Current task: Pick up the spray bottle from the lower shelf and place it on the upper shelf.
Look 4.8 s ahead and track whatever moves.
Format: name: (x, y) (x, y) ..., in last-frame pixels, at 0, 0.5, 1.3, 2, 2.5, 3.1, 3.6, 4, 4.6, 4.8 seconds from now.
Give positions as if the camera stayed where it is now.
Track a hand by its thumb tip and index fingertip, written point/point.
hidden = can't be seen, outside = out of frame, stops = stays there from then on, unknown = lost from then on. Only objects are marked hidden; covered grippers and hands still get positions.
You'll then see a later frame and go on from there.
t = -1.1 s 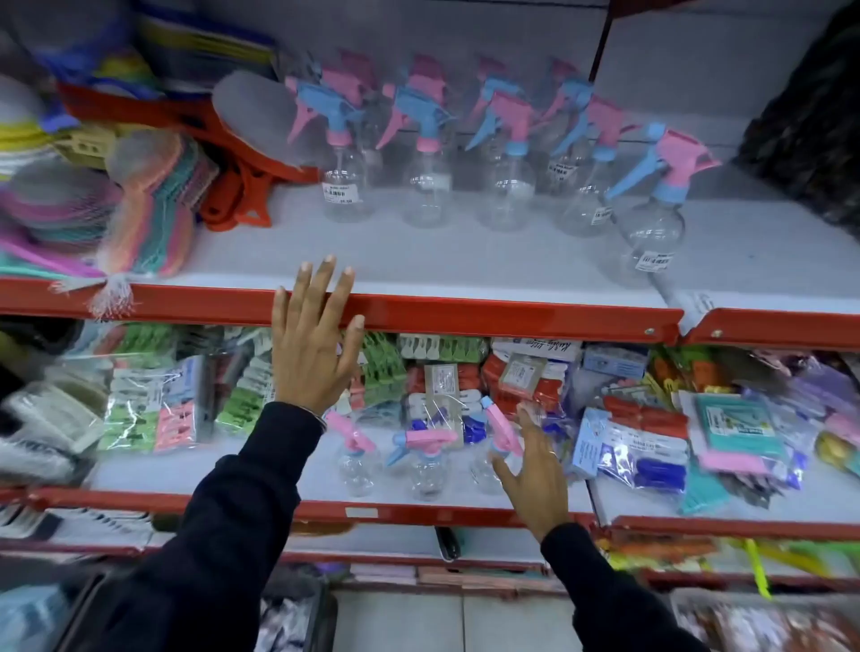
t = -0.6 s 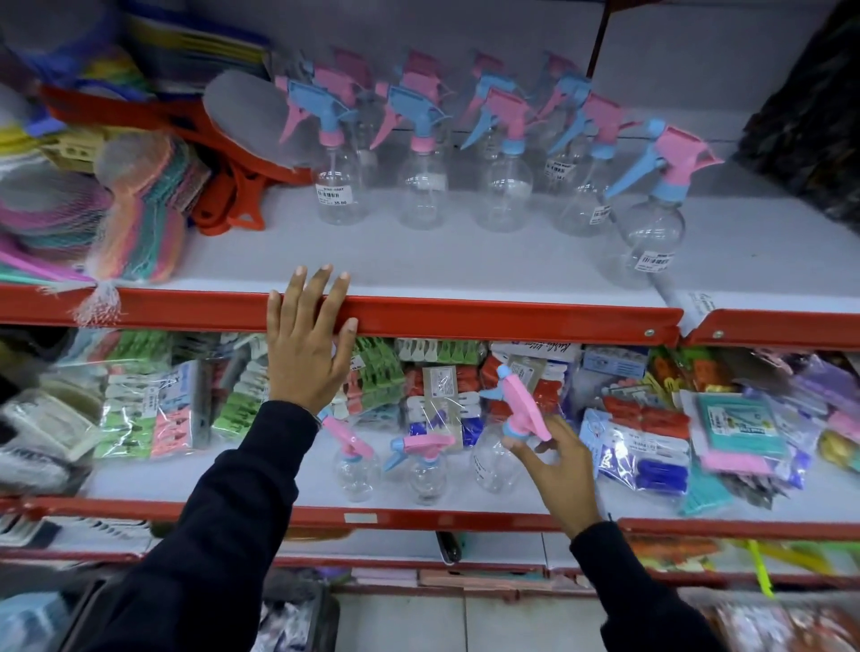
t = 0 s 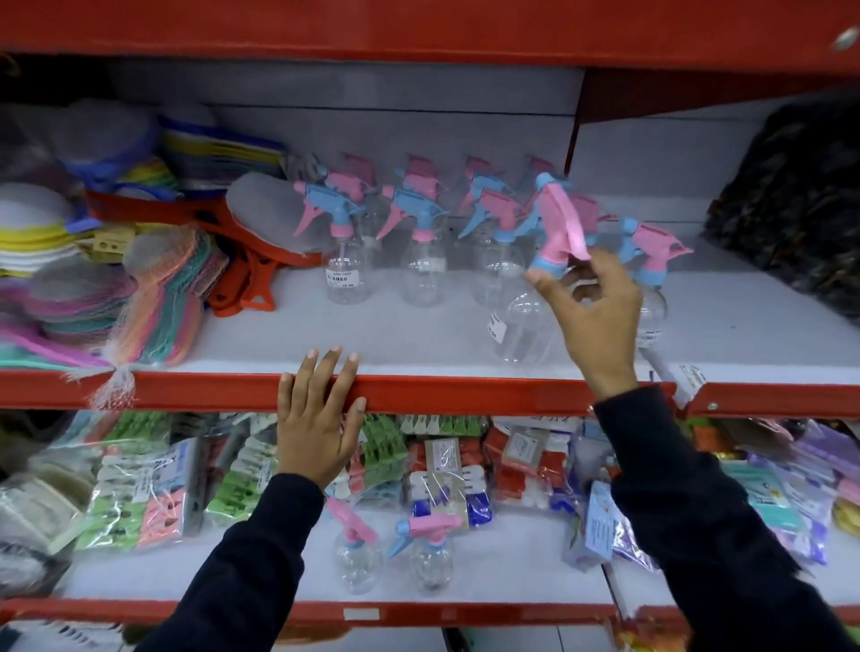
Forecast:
clear spray bottle with pink head and blue trigger: (535, 298) (510, 298) (506, 292) (506, 292) (506, 292) (506, 292) (506, 292) (509, 296) stops
clear spray bottle with pink head and blue trigger: (431, 555) (431, 555) (431, 555) (442, 529) (447, 295) (415, 292) stops
left hand: (358, 389)/(349, 349) (357, 388)/(348, 350) (315, 389)/(311, 348) (317, 388)/(313, 349) (317, 387)/(314, 350) (316, 387)/(313, 349) (316, 386)/(314, 349) (317, 386)/(314, 349) (292, 389)/(291, 350) (255, 388)/(254, 347)
right hand: (531, 269)/(557, 257) (506, 274)/(521, 267) (430, 510)/(449, 467) (435, 524)/(447, 490) (440, 257)/(469, 248) (407, 265)/(430, 263) (454, 273)/(483, 262) (505, 270)/(535, 273) (468, 365)/(484, 357) (373, 492)/(393, 468)

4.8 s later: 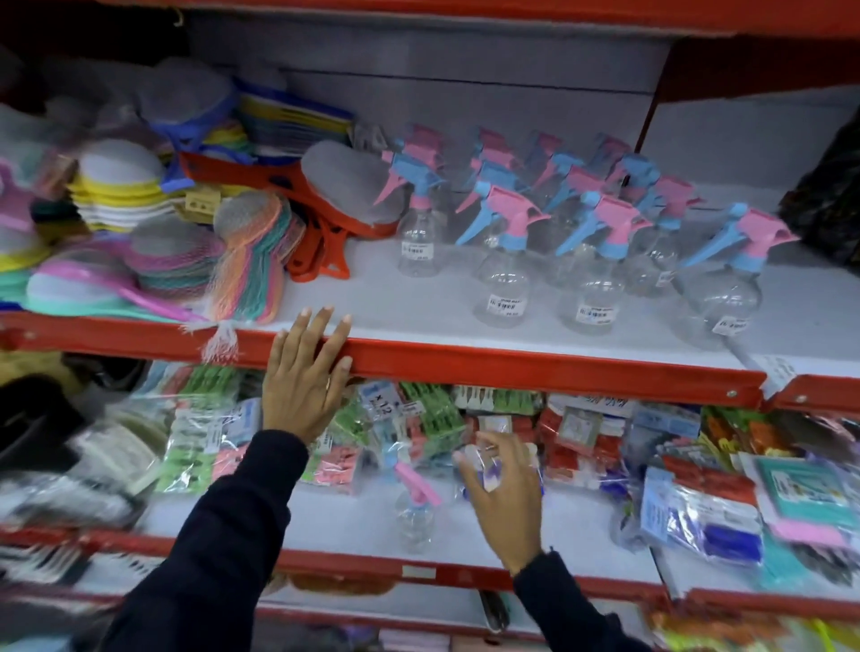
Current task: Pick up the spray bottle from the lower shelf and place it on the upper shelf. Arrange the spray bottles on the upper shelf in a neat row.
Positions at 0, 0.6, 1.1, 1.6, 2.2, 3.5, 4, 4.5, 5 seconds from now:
clear spray bottle with pink head and blue trigger: (415, 514) (426, 500) (432, 283) (411, 265) stops
clear spray bottle with pink head and blue trigger: (728, 285) (728, 285) (728, 285) (728, 285) (728, 285) (728, 285) (728, 285) (734, 288) (692, 288)
left hand: (345, 351)/(343, 311) (345, 349)/(346, 310) (346, 348)/(348, 313) (347, 350)/(349, 312) (351, 344)/(349, 307) (504, 312)/(494, 259) (606, 315)/(583, 267) (647, 312)/(637, 270) (717, 336)/(671, 279)
right hand: (456, 457)/(473, 437) (415, 494)/(429, 476) (423, 252)/(456, 242) (399, 240)/(424, 234) (434, 267)/(446, 257) (545, 255)/(523, 290) (674, 262)/(628, 265) (804, 299)/(764, 277) (840, 265)/(743, 287)

